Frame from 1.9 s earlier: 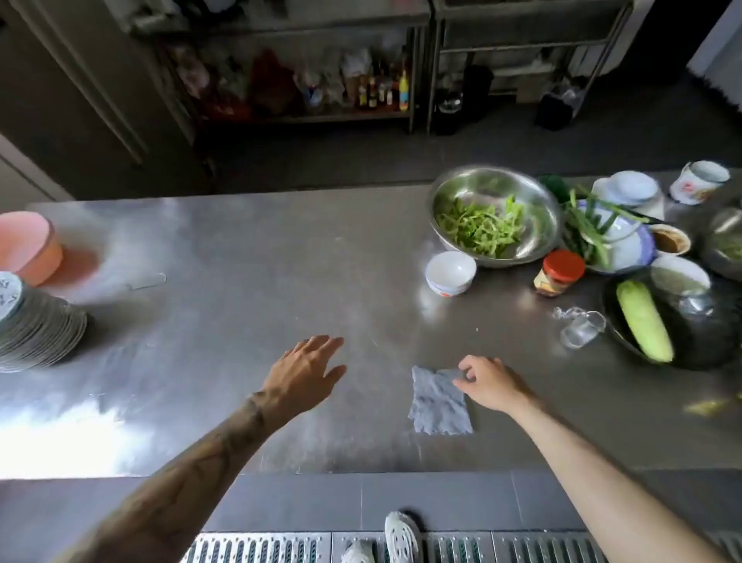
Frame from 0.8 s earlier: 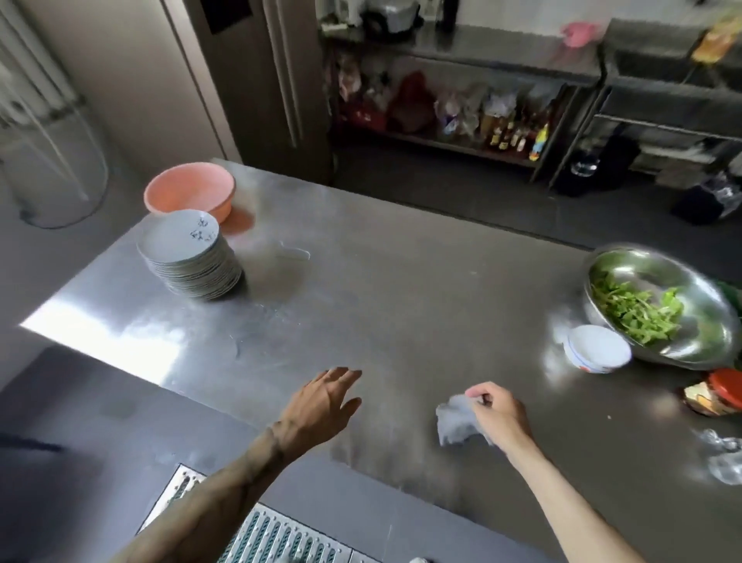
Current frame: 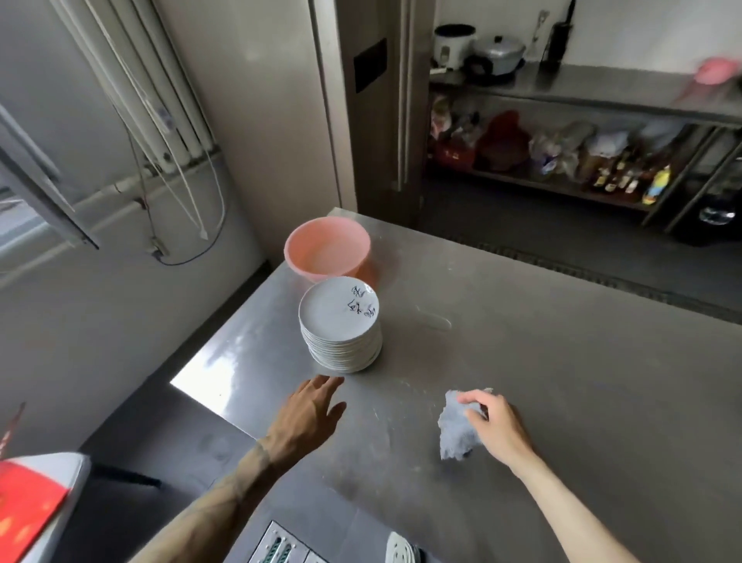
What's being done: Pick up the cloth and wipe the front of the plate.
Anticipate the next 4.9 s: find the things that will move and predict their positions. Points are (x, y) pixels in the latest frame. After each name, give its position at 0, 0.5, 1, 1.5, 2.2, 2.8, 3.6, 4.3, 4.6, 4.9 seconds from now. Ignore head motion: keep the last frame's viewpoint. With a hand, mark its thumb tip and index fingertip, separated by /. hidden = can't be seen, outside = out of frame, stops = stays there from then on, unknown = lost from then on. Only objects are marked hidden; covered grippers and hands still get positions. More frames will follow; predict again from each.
grey cloth: (459, 425) (431, 373) (418, 385) (440, 401) (445, 426) (419, 420) (413, 412) (408, 402) (399, 415) (416, 409)
white plate with calligraphy: (339, 309) (339, 309) (343, 312) (356, 319) (418, 429) stops
left hand: (344, 400)/(342, 373) (321, 326)/(314, 306) (315, 323)/(310, 309) (327, 318)/(332, 301) (389, 420)/(401, 399) (391, 441)/(394, 391) (397, 446)/(397, 390) stops
right hand: (475, 415)/(457, 406) (441, 372)/(430, 361) (429, 384)/(419, 368) (453, 400)/(443, 384) (457, 429)/(447, 407) (419, 431)/(428, 417) (410, 419)/(417, 401) (407, 414)/(410, 405) (394, 427)/(399, 418) (413, 413)/(418, 401)

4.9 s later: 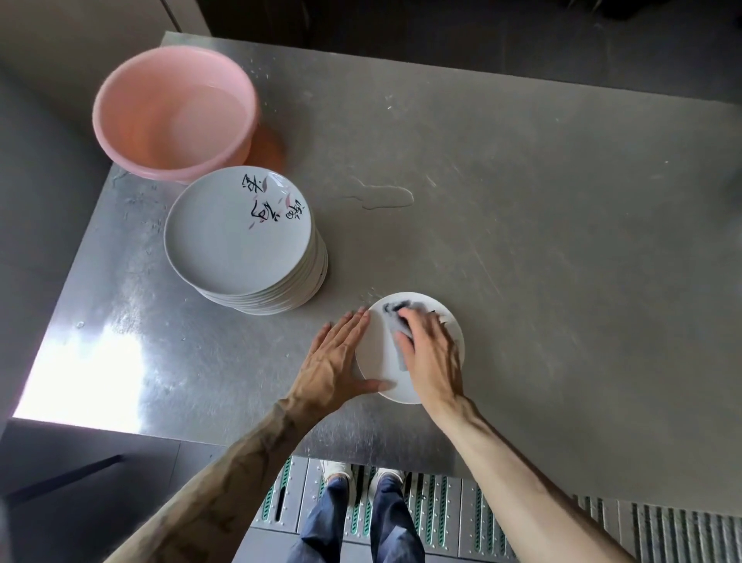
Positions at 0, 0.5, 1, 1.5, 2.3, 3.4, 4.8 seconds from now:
grey cloth: (401, 327) (418, 312) (381, 335) (432, 328) (404, 363) (423, 359) (440, 382)
left hand: (390, 383)/(365, 310) (390, 384)/(362, 311) (391, 387)/(364, 312) (390, 387)/(362, 312) (391, 392)/(366, 313) (394, 390)/(367, 310) (404, 399)/(395, 331)
right hand: (399, 335)/(401, 316) (418, 321)/(422, 307) (376, 354)/(376, 336) (436, 346)/(434, 331) (402, 378)/(401, 362) (425, 375)/(424, 364) (449, 387)/(445, 376)

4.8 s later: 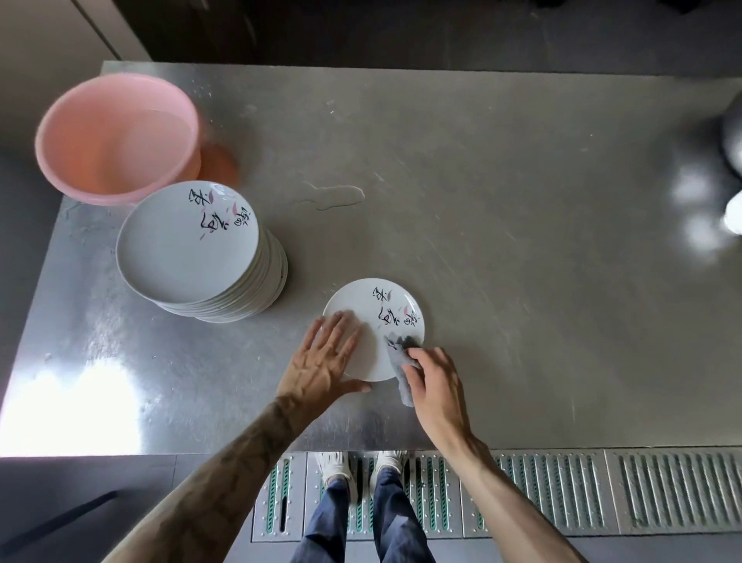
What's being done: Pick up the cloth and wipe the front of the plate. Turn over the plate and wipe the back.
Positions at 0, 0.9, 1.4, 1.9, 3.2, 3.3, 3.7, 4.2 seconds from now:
grey cloth: (402, 362) (344, 294) (367, 233) (310, 228) (329, 276) (358, 262) (385, 256) (430, 262)
white plate with calligraphy: (373, 330) (392, 338) (354, 313) (348, 316) (359, 271) (353, 272) (341, 292) (346, 281)
left hand: (372, 383)/(357, 321) (359, 345)/(373, 339) (313, 323)/(336, 297) (301, 314)/(328, 285) (296, 293)/(327, 255) (285, 294)/(318, 254) (277, 310)/(310, 268) (280, 301)/(306, 257)
right hand: (411, 365)/(407, 355) (362, 319)/(344, 296) (397, 255)/(392, 235) (330, 258)/(315, 222) (338, 331)/(327, 281) (377, 302)/(374, 256) (408, 298)/(407, 256) (437, 285)/(445, 267)

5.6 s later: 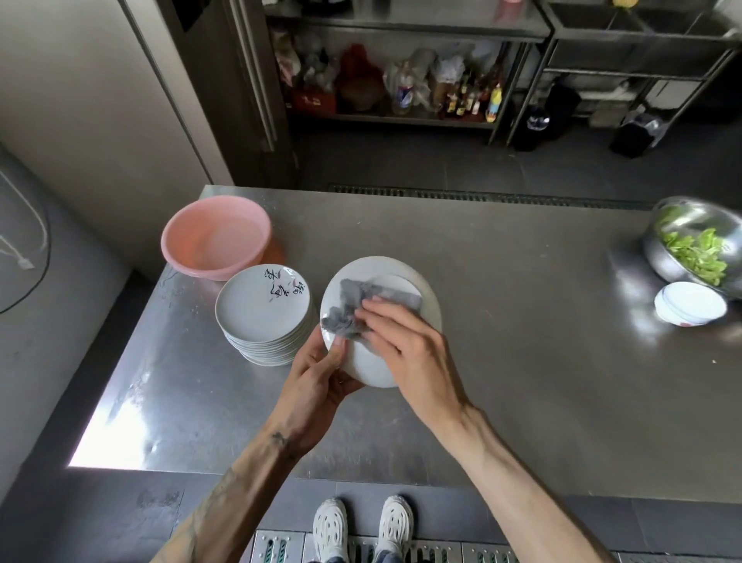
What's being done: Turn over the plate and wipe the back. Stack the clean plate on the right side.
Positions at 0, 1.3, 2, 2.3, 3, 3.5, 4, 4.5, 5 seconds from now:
grey cloth: (359, 306) (467, 323) (500, 322) (494, 324) (464, 322) (364, 308) (332, 312) (383, 337) (388, 356)
white plate with calligraphy: (380, 322) (434, 336) (464, 326) (463, 326) (449, 326) stops
white plate with calligraphy: (263, 303) (263, 303) (263, 303) (263, 303) (263, 303) (268, 304) (268, 308) (365, 354) (378, 380)
left hand: (348, 334)/(360, 313) (408, 346)/(412, 346) (450, 358)/(437, 310) (450, 355)/(442, 309) (366, 320)/(366, 307) (243, 317)/(225, 291) (226, 307)/(216, 297) (326, 349)/(329, 333) (364, 394)/(347, 354)
right hand: (372, 328)/(368, 304) (468, 312)/(467, 314) (499, 321)/(499, 313) (499, 330)/(497, 319) (469, 324)/(463, 315) (373, 309)/(366, 304) (343, 313)/(334, 310) (391, 347)/(385, 339) (386, 363)/(390, 373)

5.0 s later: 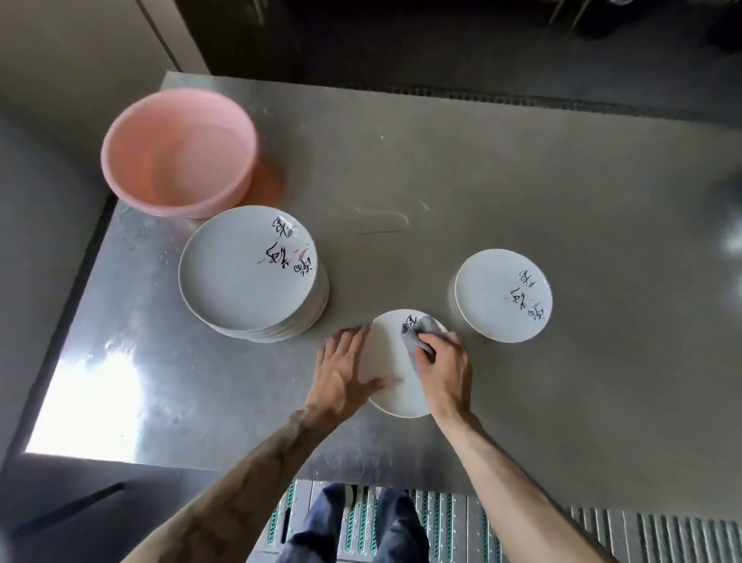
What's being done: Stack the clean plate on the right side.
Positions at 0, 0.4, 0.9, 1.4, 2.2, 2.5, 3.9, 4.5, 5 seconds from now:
grey cloth: (421, 335) (386, 337) (416, 324) (380, 339) (372, 363) (371, 373) (389, 331) (427, 332) (377, 339)
left hand: (387, 381)/(364, 328) (393, 402)/(361, 326) (392, 401)/(358, 326) (397, 404)/(360, 331) (393, 405)/(360, 328) (392, 405)/(356, 327) stops
right hand: (417, 345)/(422, 360) (387, 349)/(387, 332) (417, 336)/(415, 321) (382, 350)/(382, 344) (377, 371)/(374, 359) (387, 388)/(379, 377) (398, 353)/(389, 338) (442, 349)/(434, 337) (381, 356)/(376, 343)

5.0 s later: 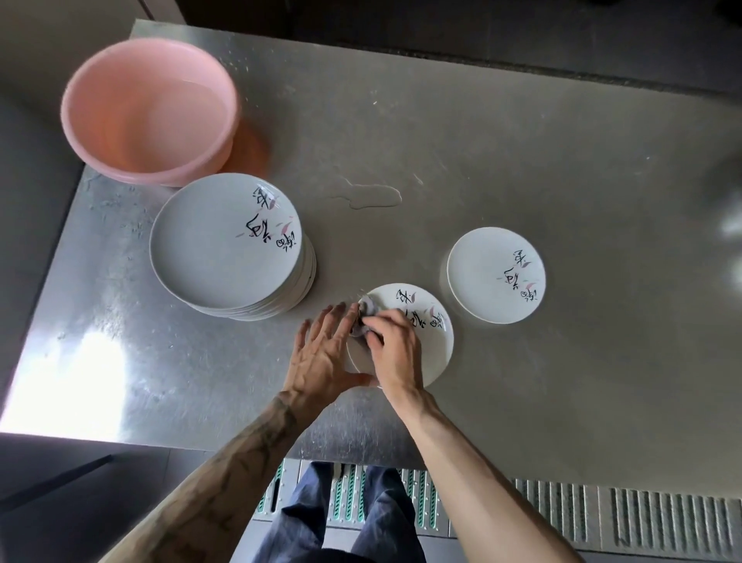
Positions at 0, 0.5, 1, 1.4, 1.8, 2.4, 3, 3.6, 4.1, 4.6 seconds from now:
grey cloth: (365, 318) (428, 312) (434, 368) (469, 350) (434, 274) (421, 241) (427, 246) (424, 250) (393, 250) (385, 248)
white plate with calligraphy: (401, 335) (396, 335) (399, 336) (404, 321) (420, 335) (410, 324) (412, 323) (400, 308) (398, 317) (405, 339)
left hand: (378, 379)/(352, 302) (376, 378)/(347, 301) (392, 396)/(395, 332) (385, 359)/(404, 330) (397, 343)/(410, 322) (372, 334)/(389, 298) (372, 336)/(392, 295) (356, 328)/(378, 287) (357, 327)/(378, 286) (356, 345)/(380, 303)
right hand: (369, 335)/(364, 321) (437, 335)/(430, 317) (439, 373)/(440, 359) (477, 351)/(478, 344) (448, 303)/(441, 280) (454, 276)/(445, 251) (448, 288)/(444, 250) (459, 291)/(453, 257) (421, 291)/(410, 250) (423, 278)/(401, 240)

